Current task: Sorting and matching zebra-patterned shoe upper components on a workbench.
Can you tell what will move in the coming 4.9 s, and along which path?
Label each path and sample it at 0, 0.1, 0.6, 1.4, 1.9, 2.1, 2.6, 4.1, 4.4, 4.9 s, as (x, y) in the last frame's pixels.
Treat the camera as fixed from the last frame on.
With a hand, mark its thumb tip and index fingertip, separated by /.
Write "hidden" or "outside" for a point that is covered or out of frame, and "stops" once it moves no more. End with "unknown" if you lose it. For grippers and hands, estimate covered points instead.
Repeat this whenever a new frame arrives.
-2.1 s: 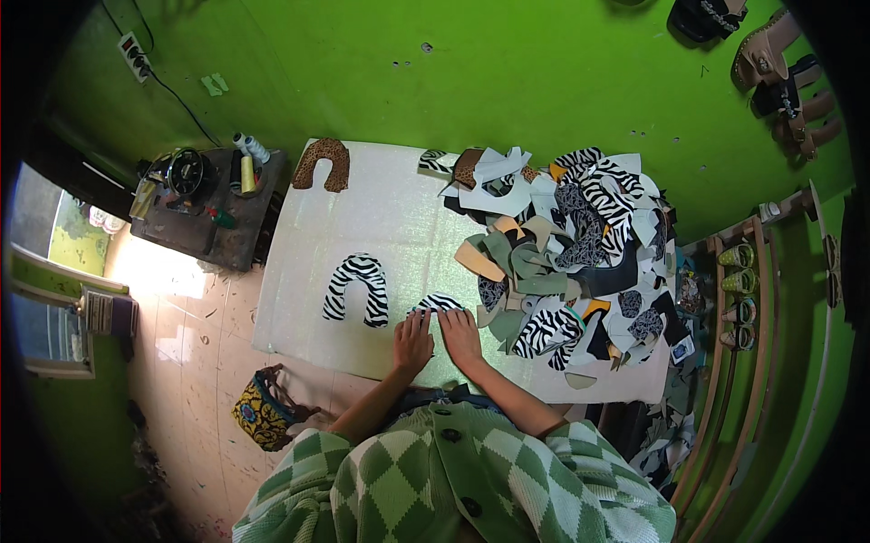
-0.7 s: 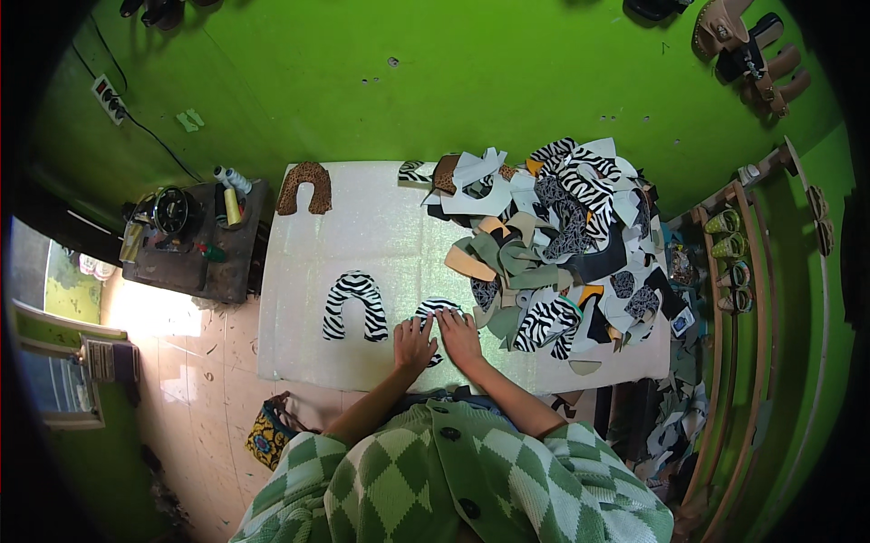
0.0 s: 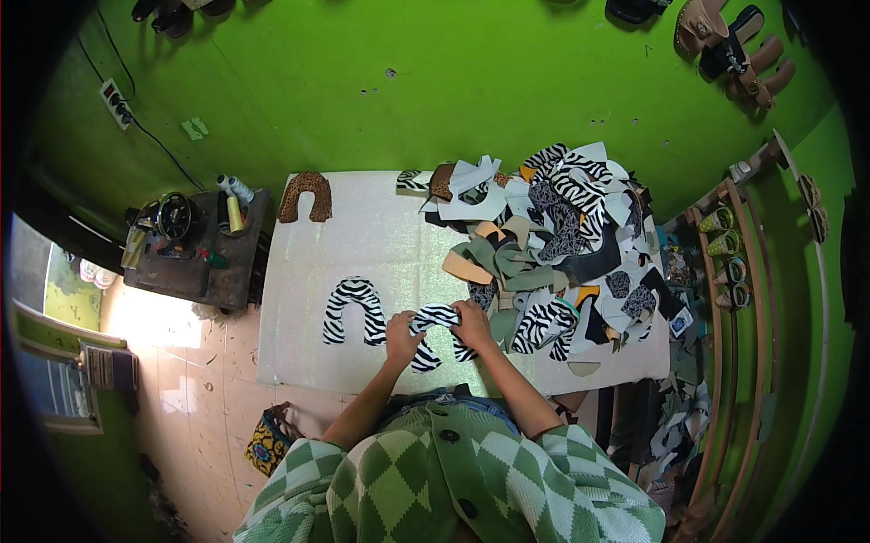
zebra-print U-shaped shoe upper: (435, 315) (436, 315) (421, 311) (357, 290) stops
bunch of olive and tan leather pieces: (508, 267) (508, 267) (508, 267) (508, 267) (508, 267) (508, 267) (508, 267) (490, 273) (494, 279) (480, 298)
yellow leather piece: hidden hidden hidden hidden hidden hidden hidden hidden (467, 234) (452, 253)
left hand: (423, 335)/(414, 314) (423, 335)/(414, 316) (404, 324)/(399, 313) (341, 297)/(333, 294) (354, 314)/(341, 288) (352, 309)/(341, 285) (359, 315)/(345, 287) (435, 321)/(429, 305) (459, 306)/(461, 274) (433, 315)/(432, 292)
right hand: (452, 327)/(454, 308) (452, 327)/(455, 309) (440, 314)/(441, 304) (380, 298)/(385, 293) (366, 316)/(375, 280) (371, 310)/(378, 278) (381, 313)/(391, 284) (488, 308)/(491, 282) (516, 276)/(512, 250) (564, 262)/(566, 257)

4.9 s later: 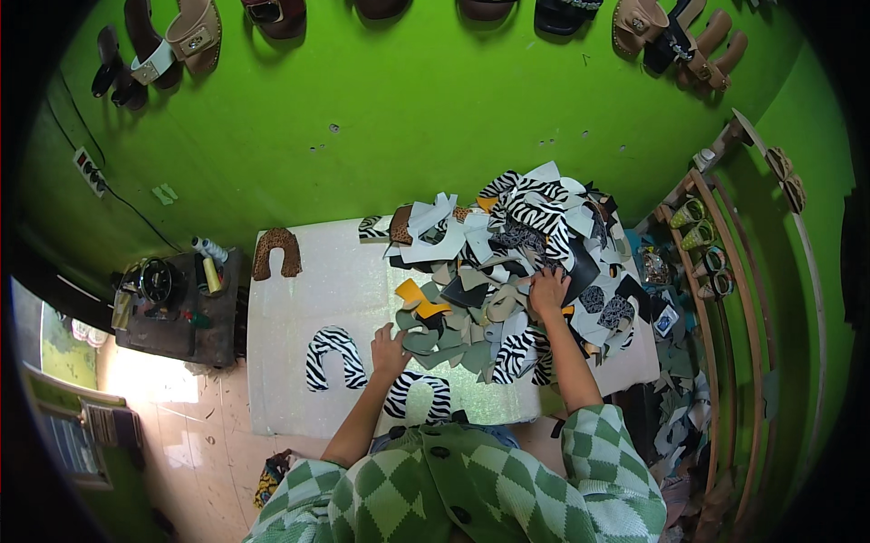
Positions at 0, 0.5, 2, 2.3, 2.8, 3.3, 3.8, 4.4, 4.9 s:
zebra-print U-shaped shoe upper: hidden hidden (503, 256) (486, 292) (476, 333) (432, 364) (430, 378) stops
leopard-print shoe upper: hidden hidden (482, 242) (467, 256) (439, 347) stops
left hand: (411, 355)/(407, 332) (402, 351)/(396, 327) (387, 352)/(379, 333) (398, 356)/(391, 338) (417, 368)/(415, 350) (406, 382)/(405, 367) (407, 402)/(398, 385) (409, 378)/(407, 375) (405, 382)/(403, 380)
right hand: (533, 284)/(535, 280) (490, 280)/(509, 264) (495, 259)/(504, 253) (496, 305)/(498, 293) (501, 335)/(506, 339) (455, 374)/(454, 363) (448, 387)/(457, 390) (445, 385)/(452, 380) (442, 388)/(453, 384)

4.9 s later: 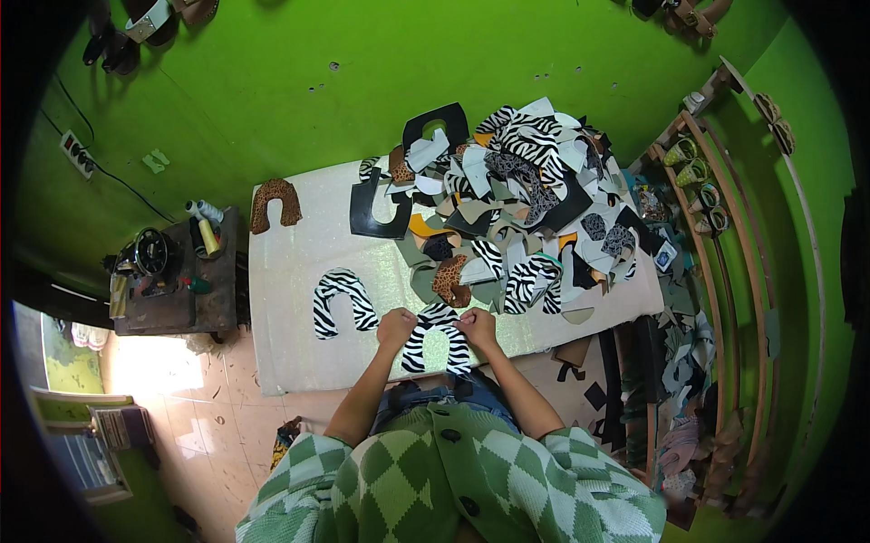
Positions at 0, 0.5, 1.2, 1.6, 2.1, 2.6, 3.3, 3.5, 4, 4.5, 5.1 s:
zebra-print U-shaped shoe upper: (439, 327) hidden hidden hidden hidden hidden (428, 316) (424, 318) (402, 314) (333, 287) (322, 282)
zebra-print U-shaped shoe upper: (438, 315) (438, 316) (437, 318) (433, 315) (436, 316) (437, 318) (429, 316) (426, 317) (407, 310) (344, 282) (338, 279)
left hand: (414, 322)/(412, 321) (415, 323)/(411, 322) (420, 324)/(412, 321) (427, 327)/(412, 320) (427, 328)/(410, 318) (418, 328)/(403, 317) (411, 329)/(401, 316) (409, 328)/(401, 319) (386, 318)/(382, 312) (324, 299)/(320, 293) (321, 296)/(317, 288)
right hand: (452, 324)/(462, 321) (453, 325)/(464, 321) (450, 326)/(464, 322) (436, 330)/(451, 323) (444, 329)/(460, 320) (464, 330)/(479, 322) (448, 328)/(460, 319) (448, 328)/(458, 322) (433, 317)/(434, 319) (367, 283)/(375, 287) (367, 285)/(373, 283)

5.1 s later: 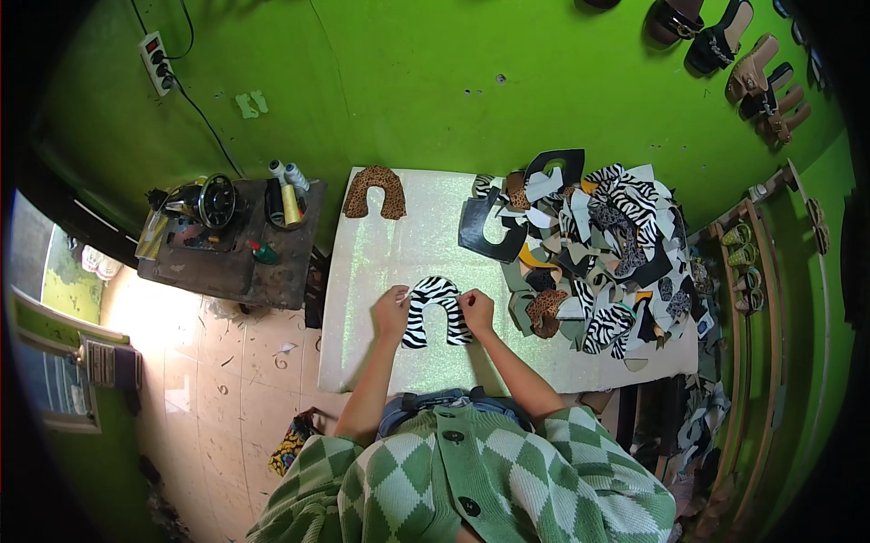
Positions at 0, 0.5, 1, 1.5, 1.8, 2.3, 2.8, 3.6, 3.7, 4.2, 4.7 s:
zebra-print shoe upper with green edge: (613, 318) (613, 318) (613, 318) (613, 318) (607, 325) (614, 330) (545, 350) (510, 358) stops
left hand: (410, 300)/(407, 290) (422, 321)/(419, 302) (483, 336)/(482, 315) (528, 331)/(531, 309) (529, 330)/(532, 307) (517, 339)/(518, 316) (528, 359)/(529, 340) (489, 368)/(488, 352) (488, 368)/(487, 352) (491, 365)/(489, 349) (497, 355)/(495, 340)
right hand: (459, 299)/(465, 299) (463, 311)/(458, 293) (557, 314)/(571, 295) (599, 329)/(617, 315) (613, 336)/(624, 319) (625, 347)/(632, 337) (551, 360)/(553, 345) (579, 315)/(592, 303) (579, 310)/(597, 297) (568, 320)/(579, 304) (571, 307)/(577, 298)

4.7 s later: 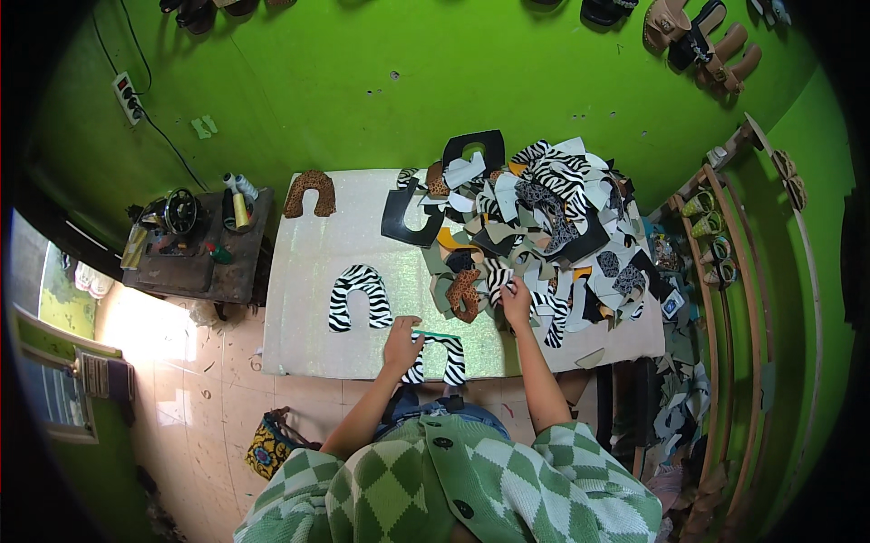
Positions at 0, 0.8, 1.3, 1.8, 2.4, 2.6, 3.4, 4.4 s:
zebra-print U-shaped shoe upper: (498, 277) (467, 291) (442, 308) (435, 330) stops
left hand: (422, 338)/(418, 323) (448, 309)/(446, 305) (419, 319)/(419, 312) (418, 334)/(411, 331) (417, 334)/(407, 330) (416, 335)/(406, 330) (418, 339)/(417, 332) (423, 363)/(428, 340)
right hand: (500, 288)/(507, 278) (477, 303)/(489, 285) (460, 323)/(464, 309) (451, 336)/(457, 333) (451, 337)/(459, 336) (449, 337)/(458, 336) (451, 344)/(450, 336) (445, 355)/(438, 337)

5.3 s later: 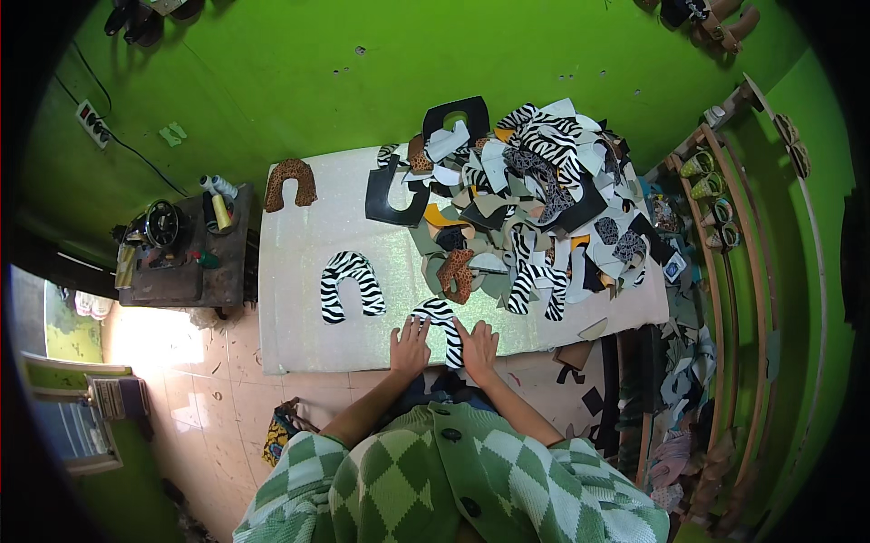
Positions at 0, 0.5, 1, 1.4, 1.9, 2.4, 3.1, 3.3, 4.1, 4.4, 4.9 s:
zebra-print shoe upper with green edge: hidden hidden (434, 315) (434, 322) (397, 302) (354, 269) (351, 266) hidden hidden hidden hidden
zebra-print U-shaped shoe upper: (434, 311) (436, 311) (434, 312) (434, 319) (397, 301) (353, 268) stops
left hand: (424, 345)/(427, 319) (421, 343)/(427, 319) (415, 333)/(404, 316) (414, 336)/(405, 326) (379, 315)/(375, 313) (332, 281)/(331, 279) (334, 284)/(331, 273) (349, 298)/(346, 279) (351, 302)/(346, 280) (373, 302)/(373, 283) (499, 302)/(495, 285)
right hand: (472, 337)/(457, 320) (468, 333)/(461, 318) (451, 331)/(461, 315) (450, 330)/(458, 322) (416, 305)/(419, 296) (372, 270)/(375, 267) (377, 271)/(374, 264) (372, 288)/(361, 273) (393, 287)/(381, 271) (483, 283)/(480, 273) (547, 306)/(566, 296)

